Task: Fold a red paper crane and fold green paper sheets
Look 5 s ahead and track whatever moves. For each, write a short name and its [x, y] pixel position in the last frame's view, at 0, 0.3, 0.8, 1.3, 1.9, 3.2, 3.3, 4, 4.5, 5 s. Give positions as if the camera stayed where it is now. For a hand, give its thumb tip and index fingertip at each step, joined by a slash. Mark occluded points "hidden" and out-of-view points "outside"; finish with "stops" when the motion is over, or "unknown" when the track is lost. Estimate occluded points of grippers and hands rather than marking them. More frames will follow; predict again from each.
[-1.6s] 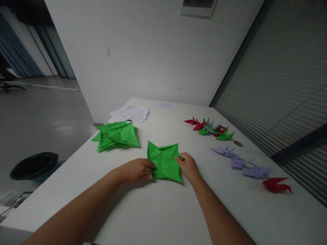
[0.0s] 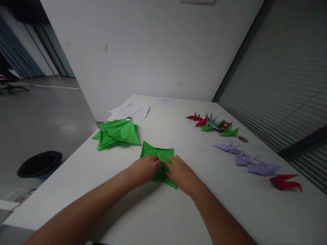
creased green paper sheet: [159, 163] [160, 164] [163, 157] [159, 161] [163, 160] [119, 130] stops
left hand: [155, 168]/[156, 168] [155, 174]/[157, 157] [159, 174]/[159, 153] [157, 176]/[152, 151] [145, 179]/[146, 149] [107, 125]/[105, 126] [108, 126]/[107, 128] [159, 168]/[157, 155] stops
right hand: [166, 173]/[164, 165] [171, 172]/[166, 160] [148, 160]/[147, 150] [158, 162]/[161, 150] [169, 158]/[175, 148] [185, 149]/[182, 151] [184, 150]/[182, 150] [172, 164]/[177, 153] stops

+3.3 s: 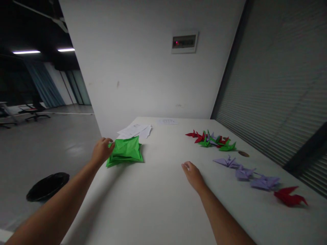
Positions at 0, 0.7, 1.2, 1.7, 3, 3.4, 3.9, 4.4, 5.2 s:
left hand: [118, 144]/[117, 145] [161, 182]/[158, 170] [161, 182]/[158, 169] [161, 182]/[157, 169] [159, 180]/[157, 169] [159, 180]/[157, 169] [159, 180]/[157, 169] [159, 180]/[157, 169] [162, 182]/[157, 169]
right hand: [183, 164]/[182, 165] [172, 178]/[177, 168] stops

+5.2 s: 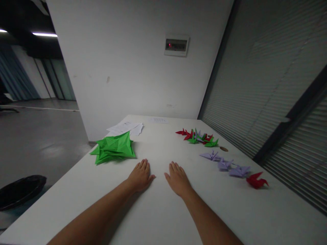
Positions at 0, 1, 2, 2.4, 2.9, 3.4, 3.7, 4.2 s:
creased green paper sheet: [118, 144] [118, 144] [118, 144] [118, 143] [118, 144] [114, 136] [126, 127] [160, 155]
left hand: [154, 175]/[149, 164] [154, 175]/[149, 164] [154, 176]/[150, 165] [131, 142]/[129, 143] [114, 134]/[112, 132] [105, 130]/[103, 131] [115, 123]/[113, 124] [151, 148]/[147, 151]
right hand: [165, 173]/[169, 164] [166, 173]/[170, 164] [166, 173]/[169, 164] [171, 166]/[169, 170] [171, 168]/[171, 174] [171, 169]/[170, 174] [171, 170]/[169, 174] [180, 160]/[175, 166]

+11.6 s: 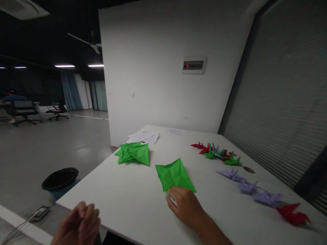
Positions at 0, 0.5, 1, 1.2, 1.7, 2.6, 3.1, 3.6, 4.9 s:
creased green paper sheet: [174, 176] [173, 177] [175, 177] [173, 178] [171, 182] [172, 180] stops
right hand: [169, 196]/[171, 200] [178, 184]/[179, 185] [187, 173]/[185, 171] [179, 178]/[177, 169] [177, 189]/[178, 176] [178, 185]/[179, 173] [180, 185]/[181, 173] [180, 186]/[181, 174] [184, 181]/[183, 171]

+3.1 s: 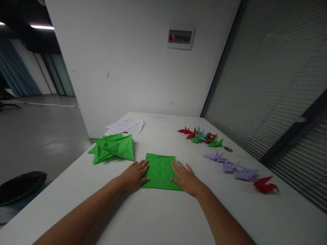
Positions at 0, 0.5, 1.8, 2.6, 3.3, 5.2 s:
right hand: [170, 178]/[170, 164] [171, 179]/[170, 165] [175, 173]/[173, 162] [174, 169]/[172, 167] [174, 169]/[172, 165] [162, 190]/[157, 189]

